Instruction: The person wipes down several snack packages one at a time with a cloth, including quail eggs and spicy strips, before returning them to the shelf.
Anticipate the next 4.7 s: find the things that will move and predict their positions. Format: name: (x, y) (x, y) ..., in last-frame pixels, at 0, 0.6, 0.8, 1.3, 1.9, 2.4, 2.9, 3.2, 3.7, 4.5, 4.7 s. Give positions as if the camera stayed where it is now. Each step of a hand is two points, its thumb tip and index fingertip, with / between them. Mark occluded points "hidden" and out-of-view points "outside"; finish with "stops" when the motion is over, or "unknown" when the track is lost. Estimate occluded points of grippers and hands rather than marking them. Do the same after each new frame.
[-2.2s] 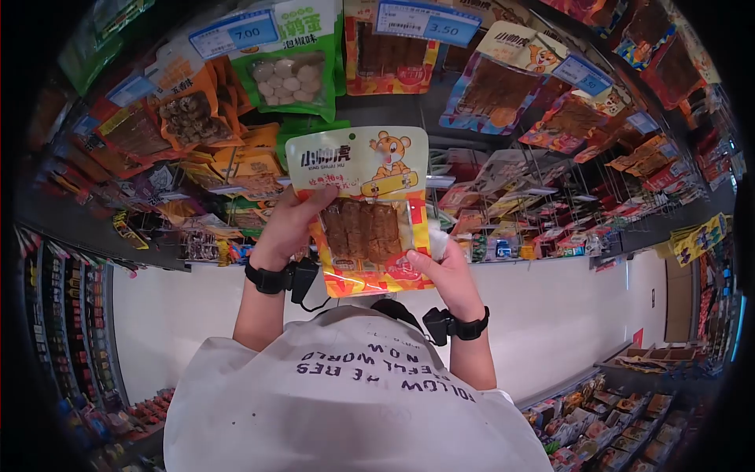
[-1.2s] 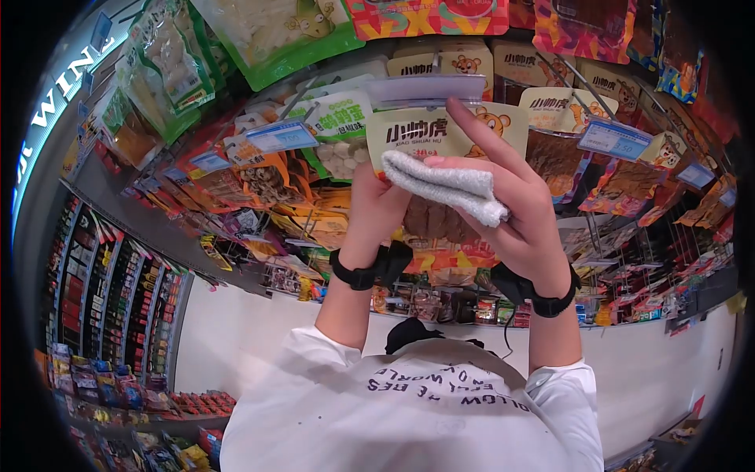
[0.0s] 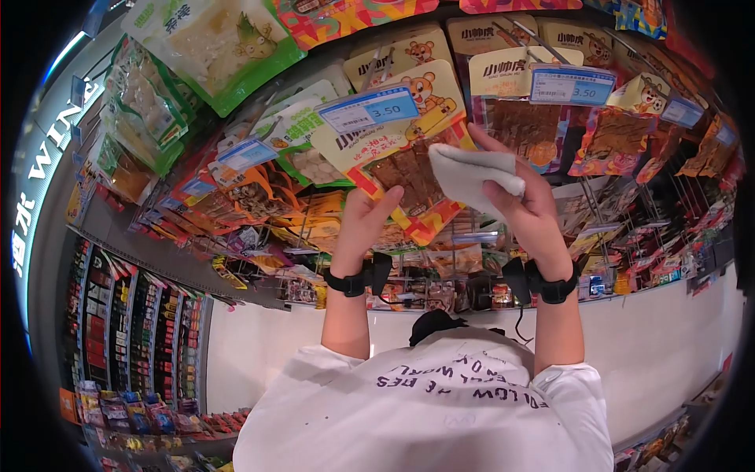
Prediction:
white cloth: (474, 176) (530, 175) (551, 172) (548, 176) (532, 193) (554, 249) (556, 381) (519, 412) (513, 416) (637, 411) (620, 428)
red and yellow snack pack with skateboard tiger: (395, 153) (410, 132) (431, 185) stops
blue and purple snack pack with waving tiger: (523, 112) (523, 112) (523, 112) (523, 112) (523, 112) (546, 161) (536, 291) (489, 354) (488, 370) (592, 421) (608, 426)
left hand: (397, 188)/(401, 193) (389, 165)/(382, 197) (412, 185)/(405, 230) (491, 161)/(473, 130) (505, 170)/(500, 149) (488, 216)/(486, 186) (478, 330)/(491, 309) (451, 385)/(457, 379) (465, 395)/(466, 389) (576, 406)/(584, 397) (595, 418)/(608, 399)
right hand: (487, 185)/(471, 154) (539, 177)/(535, 155) (556, 175)/(552, 157) (555, 183)/(553, 165) (542, 193)/(539, 177) (567, 247)/(562, 230) (571, 384)/(573, 363) (528, 414)/(534, 394) (520, 415)/(522, 406) (639, 413)/(641, 401) (610, 440)/(620, 427)

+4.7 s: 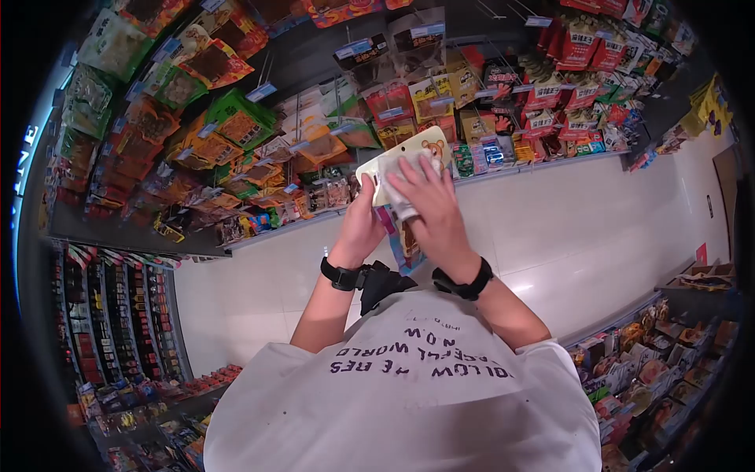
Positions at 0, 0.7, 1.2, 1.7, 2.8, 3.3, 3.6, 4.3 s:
white cloth: (407, 183) (390, 185) (328, 206) (257, 202) (230, 237) (218, 201) (243, 184) (230, 195)
blue and purple snack pack with waving tiger: (407, 195) (412, 199) (367, 196) (284, 204) (224, 208) (220, 220) stops
left hand: (362, 174)/(395, 165) (333, 177)/(378, 160) (290, 193)/(329, 174) (245, 201)/(262, 183) (201, 210)/(214, 193) (202, 221)/(216, 200) stops
right hand: (412, 207)/(398, 176) (394, 207)/(387, 171) (332, 228)/(314, 193) (277, 213)/(246, 191) (244, 239)/(219, 228) (230, 208)/(210, 192) (251, 199)/(241, 182) (237, 206)/(227, 192)

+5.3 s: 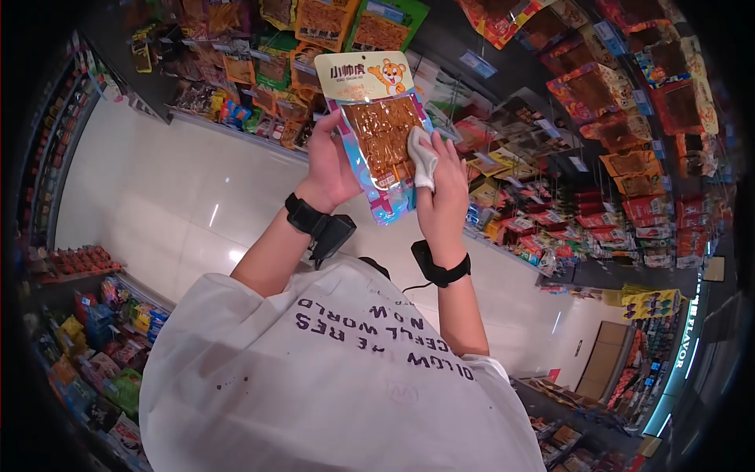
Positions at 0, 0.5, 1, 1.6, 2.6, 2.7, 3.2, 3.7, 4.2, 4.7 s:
white cloth: (421, 157) (413, 157) (398, 163) (449, 141) (497, 247) (511, 261) (523, 297) (536, 274) (533, 259) (539, 247)
blue and purple snack pack with waving tiger: (377, 133) (381, 114) (374, 101) (405, 135) (511, 218) (518, 230) (513, 264) (517, 271) (504, 254) (499, 251)
left hand: (337, 106)/(386, 102) (334, 109)/(392, 104) (326, 104)/(381, 99) (363, 120)/(416, 130) (515, 228)/(504, 209) (519, 237)/(503, 210) (516, 232)/(520, 230) (528, 242)/(526, 241) (510, 237)/(505, 227) (499, 235)/(501, 225)
right hand: (425, 177)/(423, 143) (418, 182)/(407, 143) (407, 185)/(392, 148) (450, 160)/(454, 124) (481, 263)/(498, 237) (497, 270)/(506, 248) (516, 302)/(515, 284) (529, 285)/(548, 264) (523, 271)/(539, 251) (531, 257)/(547, 238)

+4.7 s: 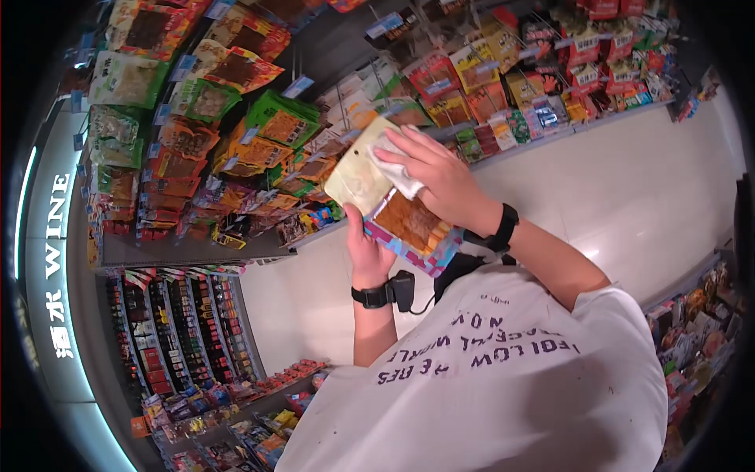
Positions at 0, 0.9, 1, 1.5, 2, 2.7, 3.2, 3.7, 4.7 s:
white cloth: (399, 163) (389, 214) (391, 177) (411, 171) (375, 176) (398, 193) (395, 211) (354, 220) (352, 27)
blue and purple snack pack with waving tiger: (395, 198) (359, 182) (359, 190) (359, 192) (379, 192) (351, 186) (350, 184) (340, 193) (270, 50)
left hand: (343, 205)/(373, 178) (314, 211)/(334, 178) (327, 210)/(347, 179) (318, 214)/(339, 183) (334, 211)/(356, 180) (310, 217)/(325, 186) (306, 215)/(324, 184) (315, 221)/(335, 194) (289, 80)/(279, 69)
right hand: (416, 175)/(383, 151) (409, 232)/(373, 231) (412, 193)/(374, 182) (431, 182)/(406, 163) (391, 193)/(360, 175) (420, 206)/(385, 200) (419, 229)/(386, 232) (377, 239)/(337, 225) (340, 23)/(349, 20)

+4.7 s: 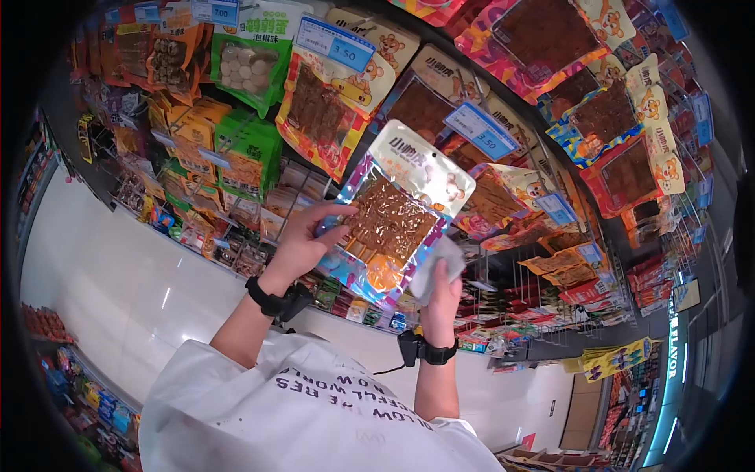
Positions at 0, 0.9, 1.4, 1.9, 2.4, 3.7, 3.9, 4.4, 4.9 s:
white cloth: (436, 269) (460, 175) (463, 173) (467, 177) (486, 227) (514, 288) (506, 321) (384, 400) (248, 399)
blue and purple snack pack with waving tiger: (395, 215) (425, 177) (423, 177) (422, 176) (410, 168) (417, 165) stops
multicolored snack pack with soccer tiger: (498, 201) (498, 201) (498, 201) (498, 201) (498, 201) (519, 234) (502, 265) (318, 396) (253, 424)
left hand: (346, 233)/(353, 207) (363, 193)/(374, 175) (364, 194)/(373, 170) (364, 194)/(372, 169) (357, 197)/(364, 190) (498, 252)/(486, 224) (480, 291)/(474, 262) (279, 367)/(310, 361) (207, 399)/(241, 390)
right hand: (441, 263)/(437, 250) (469, 187)/(465, 157) (471, 185)/(465, 162) (475, 183)/(483, 147) (485, 239)/(479, 214) (519, 289)/(514, 278) (510, 322)/(506, 311) (381, 403)/(377, 395) (261, 408)/(237, 393)

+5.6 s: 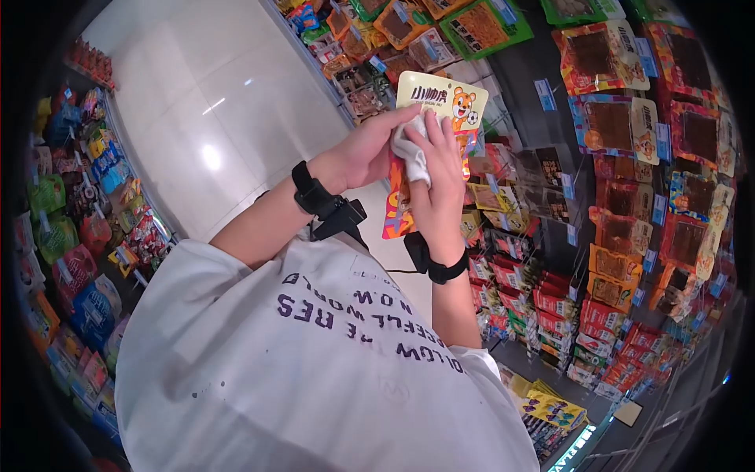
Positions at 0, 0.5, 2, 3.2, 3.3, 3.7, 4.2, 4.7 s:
white cloth: (412, 149) (457, 196) (469, 189) (412, 158) (420, 155) (419, 158) (447, 180) (479, 188)
multicolored snack pack with soccer tiger: (432, 151) (462, 165) (406, 138) (369, 116) (376, 115) (384, 114) (431, 142) (408, 161)
left hand: (408, 99)/(439, 115) (440, 125)/(462, 137) (369, 91)/(400, 101) (330, 85)/(373, 84) (338, 85)/(380, 84) (344, 88)/(388, 88) (408, 157)/(416, 120) (390, 155)/(402, 141)
right hand: (419, 174)/(410, 130) (449, 220)/(457, 186) (464, 208)/(473, 177) (410, 171)/(411, 140) (413, 175)/(417, 143) (414, 176)/(420, 143) (418, 173)/(427, 150) (495, 187)/(485, 170)

